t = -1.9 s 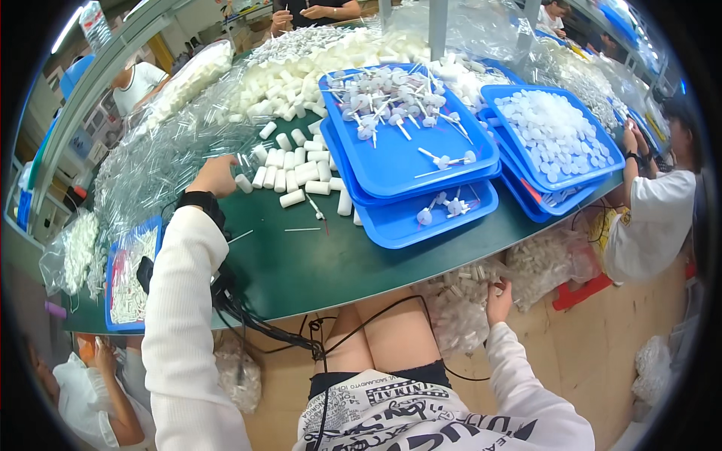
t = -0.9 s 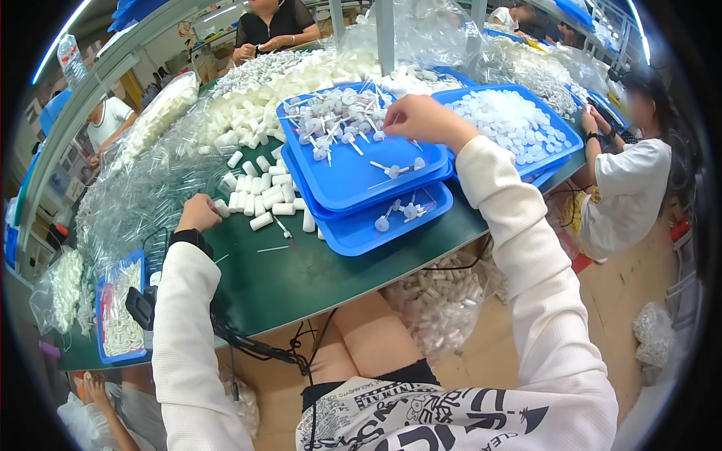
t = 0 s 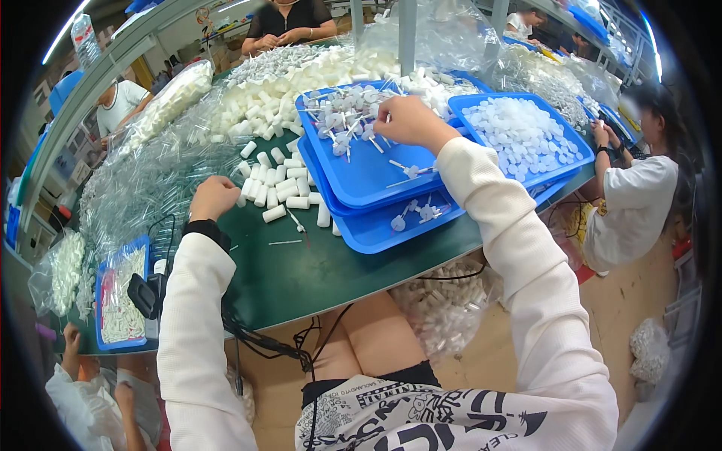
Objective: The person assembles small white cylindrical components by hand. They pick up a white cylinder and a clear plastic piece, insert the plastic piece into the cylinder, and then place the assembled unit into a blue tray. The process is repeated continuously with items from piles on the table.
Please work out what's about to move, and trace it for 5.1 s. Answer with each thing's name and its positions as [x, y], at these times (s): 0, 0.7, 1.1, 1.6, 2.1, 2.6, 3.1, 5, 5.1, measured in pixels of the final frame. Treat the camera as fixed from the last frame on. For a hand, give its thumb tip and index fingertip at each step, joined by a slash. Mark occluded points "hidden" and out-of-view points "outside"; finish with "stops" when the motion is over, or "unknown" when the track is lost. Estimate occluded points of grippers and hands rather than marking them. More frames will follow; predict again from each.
white foam cylinder: [240, 198] [235, 181] [232, 172] [359, 309] [374, 321] [377, 325] [382, 320] [398, 324] [398, 321]
translucent cap with white stem and wires: hidden [426, 127] [391, 238] [435, 268] [420, 290] [397, 315] [400, 304] [412, 312] [410, 309]
clear plastic tube: hidden hidden [209, 178] [314, 326] [327, 338] [331, 328] [341, 334] [369, 329] [367, 329]
left hand: [233, 193]/[233, 189] [251, 202]/[243, 198] [230, 187]/[218, 175] [352, 330]/[330, 304] [363, 330]/[349, 316] [367, 335]/[352, 313] [375, 331]/[359, 313] [384, 333]/[380, 312] [383, 333]/[378, 311]
right hand: [384, 127]/[387, 124] [424, 132]/[426, 129] [389, 252]/[386, 223] [428, 283]/[437, 251] [411, 301]/[416, 275] [400, 329]/[401, 307] [401, 316]/[402, 291] [404, 319]/[402, 307] [405, 318]/[403, 303]

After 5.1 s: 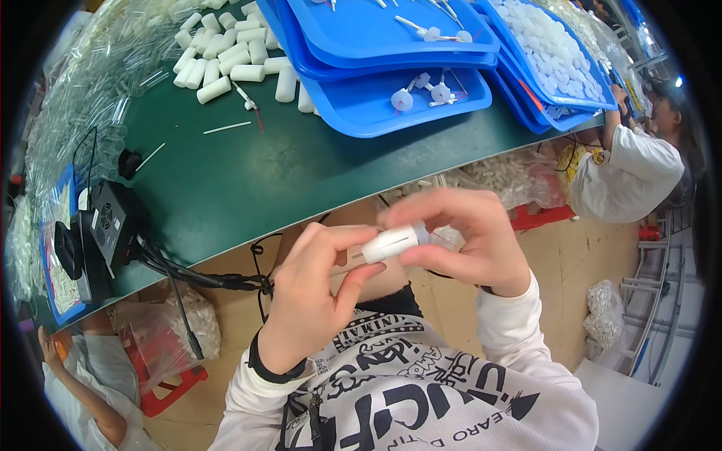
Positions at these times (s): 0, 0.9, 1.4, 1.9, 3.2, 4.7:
white foam cylinder: [389, 244] [378, 257] [367, 272] [376, 271] [346, 272] [325, 253]
translucent cap with white stem and wires: [420, 233] [412, 246] [395, 266] [387, 267] [361, 260] [322, 241]
clear plastic tube: [351, 259] [360, 263] [356, 276] [373, 272] [341, 275] [325, 257]
left hand: [373, 265]/[367, 234] [373, 278]/[359, 247] [376, 281]/[368, 255] [367, 279]/[367, 257] [353, 283]/[359, 267] [309, 250]/[329, 249]
right hand: [411, 247]/[409, 223] [445, 237]/[432, 231] [388, 297]/[387, 245] [389, 273]/[379, 250] [378, 271]/[371, 238] [322, 261]/[319, 267]

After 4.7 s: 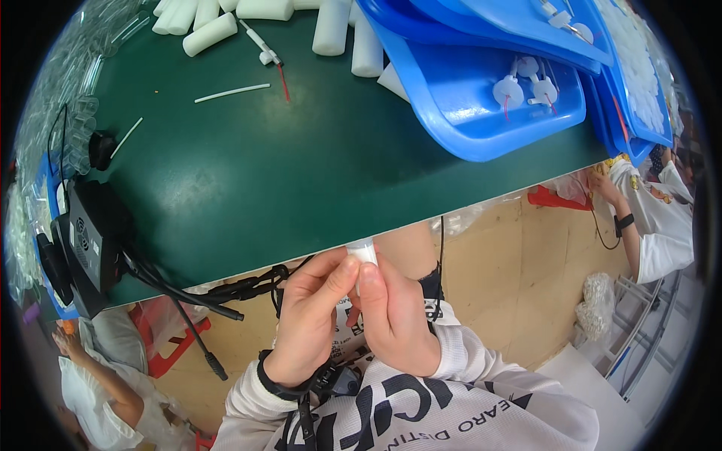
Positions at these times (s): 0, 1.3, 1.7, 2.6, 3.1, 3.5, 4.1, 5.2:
white foam cylinder: [363, 259] [359, 254] [363, 244] [429, 342] [395, 319] [371, 269] [373, 255] [397, 298]
translucent cap with white stem and wires: [360, 242] [356, 238] [360, 229] [443, 335] [420, 302] [366, 245] [369, 231] [417, 283]
clear plastic tube: [363, 264] [359, 264] [365, 255] [424, 345] [389, 323] [372, 275] [373, 263] [392, 303]
left hand: [346, 260]/[367, 252] [350, 252]/[359, 245] [354, 244]/[365, 227] [415, 340]/[432, 334] [400, 320]/[402, 306] [368, 275]/[362, 247] [357, 256]/[362, 245] [404, 310]/[388, 277]
right hand: [360, 272]/[352, 269] [367, 259]/[345, 279] [367, 253]/[350, 236] [450, 339]/[450, 322] [424, 321]/[424, 288] [394, 263]/[383, 272] [388, 260]/[360, 290] [424, 303]/[423, 265]

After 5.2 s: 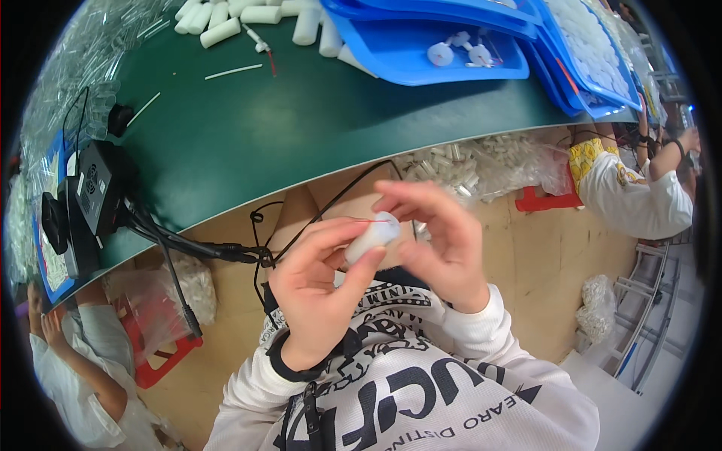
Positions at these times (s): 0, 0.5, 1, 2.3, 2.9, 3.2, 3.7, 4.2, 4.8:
white foam cylinder: [368, 241] [402, 226] hidden hidden hidden hidden hidden hidden hidden
translucent cap with white stem and wires: [386, 224] [430, 221] hidden hidden hidden hidden hidden hidden hidden
clear plastic tube: [363, 246] [398, 228] hidden hidden hidden hidden hidden hidden hidden
white foam cylinder: hidden hidden hidden [227, 30] hidden [361, 182] [403, 205] [409, 190] [403, 217]
translucent cap with white stem and wires: hidden hidden hidden outside outside outside [520, 165] [460, 171] [469, 217]
clear plastic tube: hidden hidden hidden hidden hidden [284, 220] [325, 274] [314, 262] [303, 249]
left hand: [376, 256]/[357, 218] [393, 240]/[378, 233] [424, 302]/[427, 238] [221, 37]/[218, 20] unknown
right hand: [392, 235]/[386, 199] [423, 234]/[435, 203] [472, 160]/[470, 155] [575, 91]/[573, 81] outside [581, 3]/outside [485, 183]/[527, 157] [440, 189]/[467, 169] [458, 240]/[490, 197]

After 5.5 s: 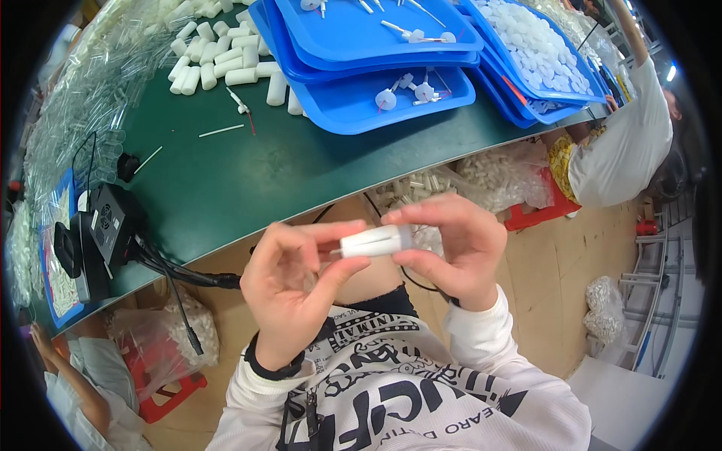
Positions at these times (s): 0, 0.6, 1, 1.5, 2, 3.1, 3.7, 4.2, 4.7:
white foam cylinder: [370, 242] [381, 222] [374, 244] [360, 242] [357, 246] [363, 267] [360, 263] [356, 302] [350, 280]
translucent cap with white stem and wires: [406, 237] [419, 219] [404, 239] [385, 235] [381, 240] [382, 258] [376, 250] [379, 293] [362, 268]
clear plastic tube: [314, 259] [339, 234] [358, 247] [354, 245] [353, 249] [357, 270] [355, 268] [350, 305] [346, 284]
left hand: [358, 255]/[316, 261] [362, 244]/[355, 220] [357, 257]/[359, 226] [365, 259]/[366, 224] [363, 254]/[364, 232] [367, 279]/[360, 256] [350, 267]/[362, 257] [367, 309]/[373, 286] [349, 280]/[368, 267]
right hand: [398, 257]/[406, 214] [391, 235]/[395, 216] [385, 247]/[383, 238] [420, 230]/[407, 210] [411, 225]/[415, 221] [387, 268]/[379, 240] [408, 253]/[404, 230] [388, 306]/[383, 280] [367, 301]/[358, 262]

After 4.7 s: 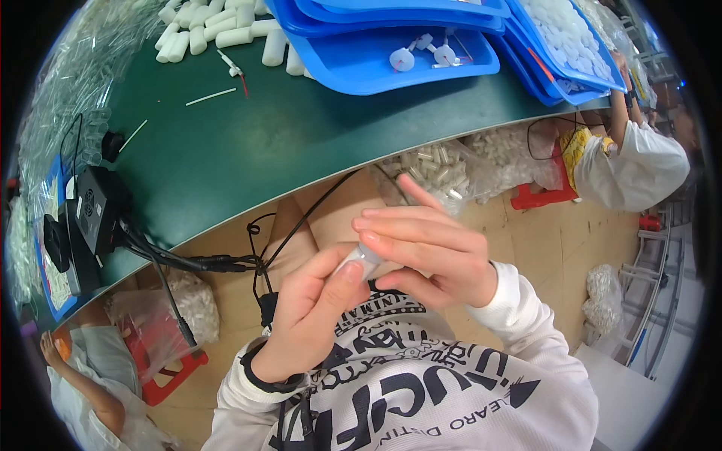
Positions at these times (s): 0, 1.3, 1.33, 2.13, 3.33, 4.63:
white foam cylinder: [357, 265] [360, 265] [363, 268] [350, 238] [371, 189] hidden
translucent cap with white stem and wires: [370, 250] [379, 252] [381, 256] [375, 226] [399, 193] hidden
clear plastic tube: [352, 269] [356, 267] [358, 270] [330, 249] [364, 189] hidden
left hand: [355, 265]/[377, 248] [362, 274]/[360, 229] [361, 275]/[361, 230] [354, 248]/[353, 200] [352, 199]/[343, 192] [127, 66]/[125, 66]
right hand: [375, 288]/[366, 245] [378, 272]/[382, 234] [378, 273]/[381, 237] [367, 256]/[369, 204] [397, 211]/[404, 183] [480, 227]/[479, 229]

